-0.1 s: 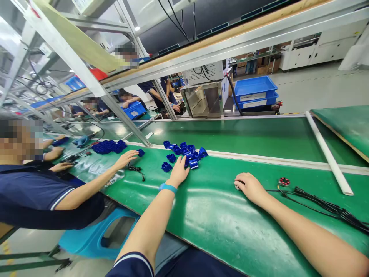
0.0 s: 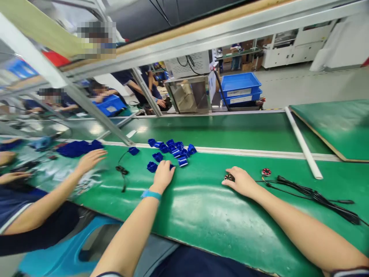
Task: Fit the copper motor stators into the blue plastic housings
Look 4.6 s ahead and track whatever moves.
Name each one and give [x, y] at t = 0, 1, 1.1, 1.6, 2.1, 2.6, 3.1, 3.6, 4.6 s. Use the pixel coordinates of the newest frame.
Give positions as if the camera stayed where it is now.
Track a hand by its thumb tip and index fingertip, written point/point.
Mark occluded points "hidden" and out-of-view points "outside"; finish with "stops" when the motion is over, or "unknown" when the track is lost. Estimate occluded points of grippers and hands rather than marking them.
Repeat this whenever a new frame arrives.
copper motor stator with black cable: [266, 172] [266, 172] [266, 172] [248, 177] [228, 182] [214, 181] [207, 184] [209, 184] [214, 180]
copper motor stator with black cable: [229, 178] [231, 173] [217, 179] [221, 163] stops
blue plastic housing: [171, 167] [199, 174] [198, 174] [205, 182] [202, 176] [200, 175] [201, 181] [204, 181] [206, 178]
left hand: [174, 168]/[172, 164] [204, 178]/[203, 169] [202, 178]/[201, 168] [207, 191]/[206, 178] [207, 184]/[204, 170] [201, 179]/[201, 169] [204, 186]/[207, 176] [206, 187]/[207, 176] [196, 181]/[199, 167]
right hand: [224, 182]/[224, 176] [222, 172]/[228, 172] [207, 183]/[216, 178] unknown

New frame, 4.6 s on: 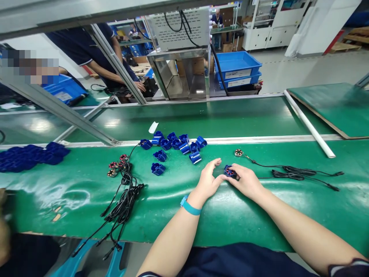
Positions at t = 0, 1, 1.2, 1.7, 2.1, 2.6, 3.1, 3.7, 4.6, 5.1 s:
copper motor stator with black cable: [230, 172] [233, 170] [234, 171] [238, 177] [239, 176] [237, 175] [235, 174] [234, 175] [238, 182] [246, 188]
blue plastic housing: [229, 172] [231, 170] [232, 171] [236, 177] [236, 177] [236, 175] [233, 174] [233, 175] [237, 183] [245, 188]
left hand: [228, 179]/[222, 162] [174, 139]/[162, 140] [212, 163]/[210, 151] [237, 187]/[233, 169] [236, 183]/[234, 175] [236, 184]/[234, 172] [237, 183]/[236, 173] [236, 183]/[236, 175] [240, 184]/[237, 177] [242, 187]/[235, 176]
right hand: [227, 178]/[228, 171] [222, 179]/[226, 162] [232, 178]/[233, 167] [241, 172]/[241, 170] [242, 172]/[242, 171] [238, 172]/[243, 173] [237, 172]/[242, 172] [235, 174]/[240, 172] [234, 174]/[237, 174] [235, 174]/[237, 176]

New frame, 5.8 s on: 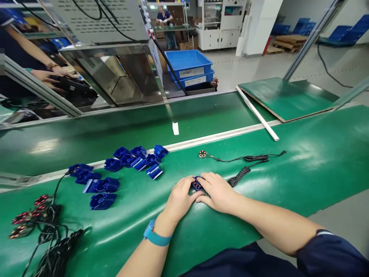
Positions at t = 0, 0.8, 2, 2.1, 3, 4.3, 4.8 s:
copper motor stator with black cable: [197, 185] [253, 129] [222, 143] stops
copper motor stator with black cable: [202, 154] [202, 154] [183, 177] [184, 176] [184, 176] [188, 176] [185, 180]
blue plastic housing: [197, 185] [253, 130] [221, 144] stops
blue plastic housing: [154, 172] [159, 172] [178, 177] [180, 177] [182, 177] [187, 177] [183, 181]
left hand: [202, 192]/[196, 181] [165, 175]/[156, 170] [184, 182]/[181, 170] [184, 182]/[181, 170] [187, 183]/[183, 170] [182, 194]/[177, 167] [193, 189]/[185, 173]
right hand: [194, 202]/[195, 182] [249, 134]/[252, 130] [182, 183]/[181, 173] [183, 182]/[181, 174] [184, 180]/[182, 173] [186, 188]/[188, 176] [193, 183]/[190, 172]

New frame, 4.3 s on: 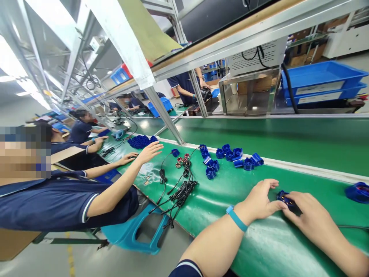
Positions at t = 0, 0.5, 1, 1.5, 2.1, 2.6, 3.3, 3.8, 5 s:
copper motor stator with black cable: [285, 199] [279, 199] [285, 200] [286, 201] [286, 199] [287, 198] [286, 199] [288, 201] [299, 213]
blue plastic housing: [284, 199] [277, 199] [282, 200] [283, 202] [284, 201] [284, 198] [284, 199] [286, 201] [297, 214]
left hand: [290, 212]/[279, 182] [291, 216]/[284, 193] [284, 208]/[286, 194] [290, 209]/[288, 198] [290, 210]/[287, 195] [290, 209]/[286, 196] [292, 211]/[285, 200] [292, 212]/[287, 201] [300, 223]/[297, 217]
right hand: [281, 208]/[284, 199] [290, 209]/[287, 195] [297, 199]/[298, 201] [293, 200]/[289, 193] [293, 200]/[294, 203] [291, 199]/[296, 210] [291, 197]/[293, 209] [291, 202]/[292, 212] [298, 209]/[295, 210]

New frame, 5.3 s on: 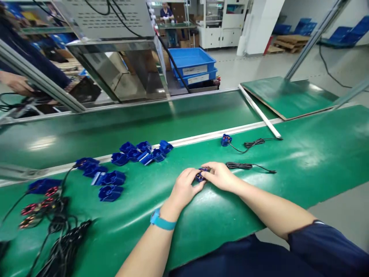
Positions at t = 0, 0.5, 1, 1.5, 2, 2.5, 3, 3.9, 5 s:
copper motor stator with black cable: [201, 175] [200, 174] [201, 172] [215, 149] [217, 145] stops
blue plastic housing: [200, 175] [200, 174] [199, 170] [214, 151] [216, 147] stops
blue plastic housing: [166, 147] [166, 147] [166, 147] [166, 147] [166, 147] [166, 147] [166, 147] [166, 147] [178, 175]
bunch of stators with black cables: [62, 232] [62, 232] [62, 232] [62, 232] [85, 244] [122, 213] [132, 247] [231, 169] [230, 166]
left hand: [203, 180]/[202, 173] [202, 179]/[200, 170] [206, 178]/[198, 170] [116, 206]/[85, 199] [133, 211]/[112, 203] [100, 220]/[97, 202] [94, 257]/[92, 255] [203, 176]/[201, 167] [183, 174]/[178, 163]
right hand: [202, 174]/[200, 169] [197, 189]/[198, 170] [201, 184]/[199, 167] [213, 157]/[216, 144] [193, 187]/[192, 172] [152, 215]/[145, 189] [175, 235]/[148, 229] [246, 176]/[236, 162] [188, 148]/[193, 150]

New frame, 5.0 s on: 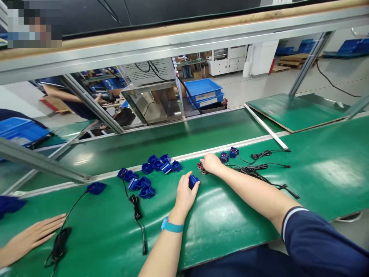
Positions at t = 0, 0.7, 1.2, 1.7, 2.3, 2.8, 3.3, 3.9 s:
blue plastic housing: [193, 182] [202, 179] [196, 184] [196, 183] [203, 187] [202, 187] [204, 187] [198, 183]
copper motor stator with black cable: hidden [217, 141] [209, 186] [207, 187] [206, 186] [205, 186] [205, 187] [198, 181]
left hand: [198, 181]/[193, 171] [208, 187]/[205, 185] [201, 189]/[197, 175] [199, 188]/[195, 177] [207, 191]/[207, 180] [207, 192]/[206, 181] [208, 192]/[206, 181] [201, 186]/[198, 178]
right hand: [201, 159]/[206, 161] [217, 139]/[222, 143] [212, 190]/[211, 190] [207, 192]/[205, 186] [206, 192]/[202, 184] [205, 190]/[203, 185] [205, 190]/[202, 185] [211, 186]/[211, 180]

